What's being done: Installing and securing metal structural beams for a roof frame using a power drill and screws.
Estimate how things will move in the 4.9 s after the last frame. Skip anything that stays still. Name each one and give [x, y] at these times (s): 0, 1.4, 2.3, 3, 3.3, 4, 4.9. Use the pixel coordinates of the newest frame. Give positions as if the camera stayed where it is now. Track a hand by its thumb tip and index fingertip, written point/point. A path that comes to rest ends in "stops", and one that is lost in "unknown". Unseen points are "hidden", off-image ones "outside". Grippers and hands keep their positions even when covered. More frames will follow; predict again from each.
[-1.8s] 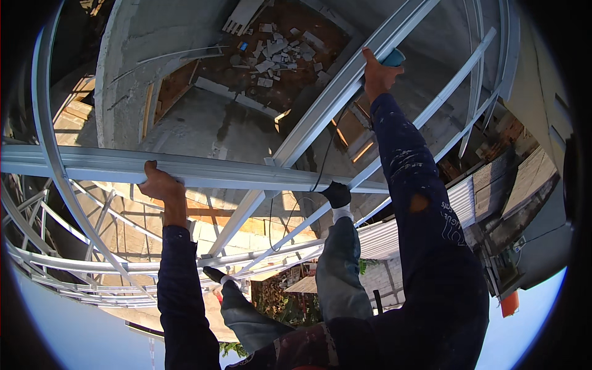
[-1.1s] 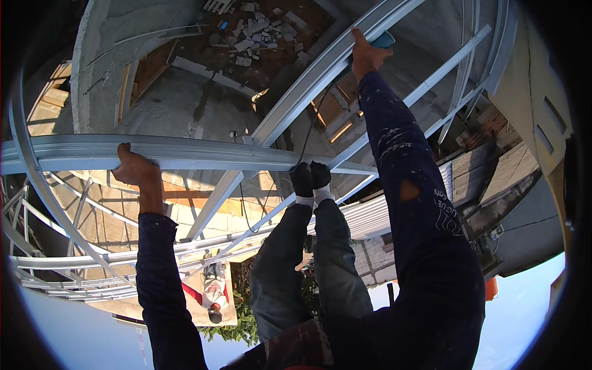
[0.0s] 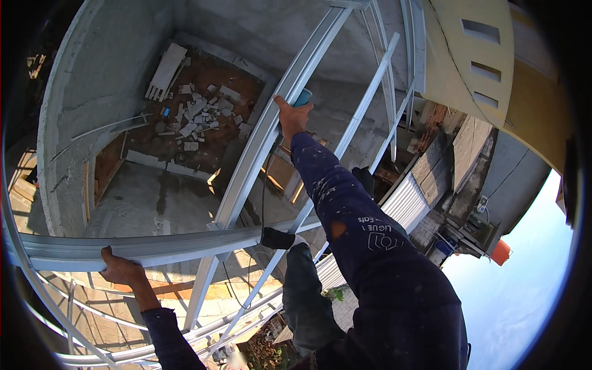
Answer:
teal corded power drill: [302, 98] [306, 109] outside outside outside outside hidden
left hand: [105, 245]/[103, 246] [103, 248]/[99, 256] [93, 267]/[90, 283] [170, 38]/[132, 48] outside outside outside
right hand: [276, 97]/[309, 103] [301, 113]/[307, 113] outside outside outside outside unknown

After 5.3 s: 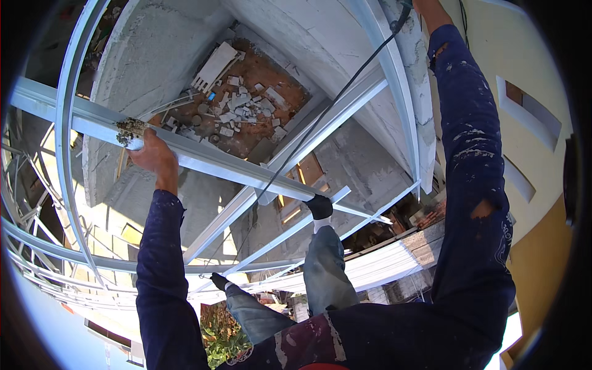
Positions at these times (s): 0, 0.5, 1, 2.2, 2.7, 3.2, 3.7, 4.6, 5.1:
teal corded power drill: [405, 5] [401, 3] [408, 2] outside outside outside [447, 31] [418, 258] [460, 293]
left hand: [150, 129]/[141, 128] [156, 129]/[144, 133] [157, 124]/[147, 130] [164, 133]/[151, 137] [162, 136]/[152, 138] [169, 114]/[139, 133] outside/[429, 15] [446, 249]/[406, 238] [491, 265]/[438, 273]
right hand: outside outside outside outside outside outside [429, 72]/[465, 47] unknown

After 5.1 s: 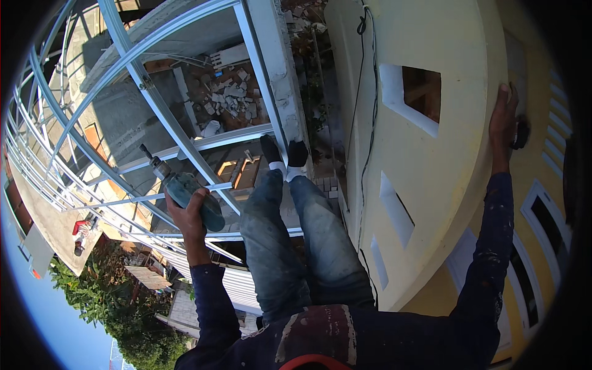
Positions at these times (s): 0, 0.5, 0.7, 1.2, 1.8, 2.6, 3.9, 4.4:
teal corded power drill: [185, 191] [214, 123] [225, 90] [258, 68] [253, 75] [251, 71] [254, 69] [253, 75]
left hand: [200, 190]/[184, 178] [229, 122]/[214, 115] [242, 88]/[228, 85] [272, 64]/[246, 62] [273, 63]/[242, 70] [272, 61]/[241, 70] [273, 62]/[242, 68] [271, 67]/[244, 73]
right hand: [504, 83]/[512, 86] [510, 90]/[516, 90] [507, 90]/[513, 89] [536, 66]/[536, 68] unknown

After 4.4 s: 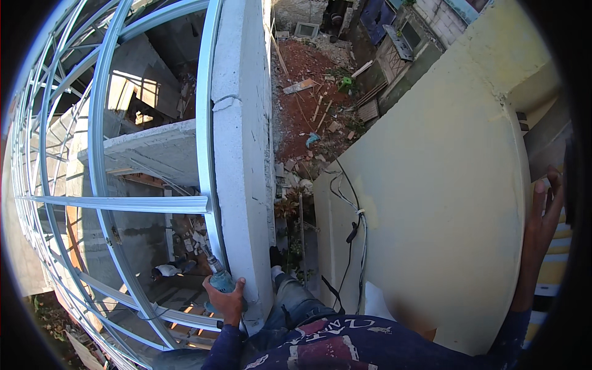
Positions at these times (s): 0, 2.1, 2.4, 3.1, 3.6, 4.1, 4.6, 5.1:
teal corded power drill: [222, 283] [139, 253] [133, 292] [152, 266] [165, 241] [160, 251] [149, 76] [401, 25]
left hand: [243, 279]/[212, 277] [153, 252]/[128, 242] [138, 295]/[123, 274] [256, 353]/[254, 350] [282, 347]/[289, 341] [285, 347]/[288, 349] [282, 347]/[283, 342] [284, 347]/[281, 343]
right hand: [544, 182]/[549, 169] [445, 202]/[433, 122] [244, 277]/[167, 253] [177, 297]/[161, 272] [182, 271]/[171, 245] [181, 283]/[169, 264] [202, 193]/[162, 98] [419, 92]/outside

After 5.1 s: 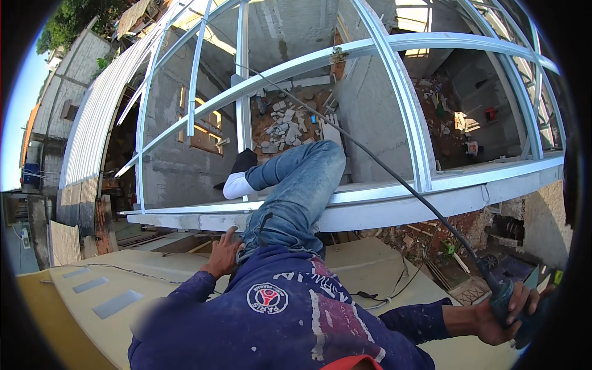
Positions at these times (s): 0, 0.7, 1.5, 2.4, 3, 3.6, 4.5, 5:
teal corded power drill: [527, 313] [530, 243] [495, 214] [411, 223] [378, 228] [376, 241] [384, 242] [377, 248]
small metal screw: hidden hidden hidden hidden [308, 139] [314, 154] [323, 167] [324, 172]
left hand: [243, 249]/[243, 243] [238, 238]/[240, 232] [240, 249]/[240, 242] [300, 144]/[306, 141] [303, 138]/[310, 140] [315, 148]/[313, 157] [325, 160]/[319, 170] [326, 167]/[316, 177]
right hand: [511, 324]/[545, 283] [488, 275]/[513, 227] [457, 254]/[476, 211] [388, 271]/[396, 239] [360, 276]/[375, 240] [360, 282]/[378, 253] [367, 285]/[378, 252] [358, 287]/[377, 256]

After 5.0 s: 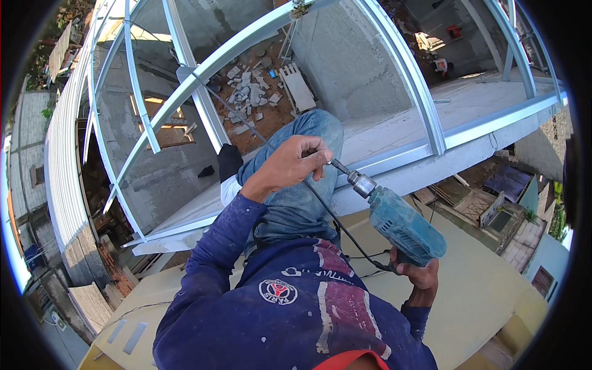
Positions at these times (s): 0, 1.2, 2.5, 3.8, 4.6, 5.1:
teal corded power drill: [404, 225] [400, 226] [399, 235] [489, 226] [482, 204] [474, 192]
small metal screw: [330, 160] [323, 158] [347, 152] [462, 149] [454, 144] [446, 142]
left hand: [332, 155]/[322, 166] [325, 151]/[320, 160] [349, 143]/[347, 155] [425, 100]/[420, 95] [428, 114]/[427, 109] [428, 117]/[426, 113]
right hand: [396, 269]/[405, 231] [392, 272]/[401, 234] [384, 273]/[395, 243] [479, 262]/[485, 249] [477, 241]/[482, 224] [475, 228]/[480, 207]

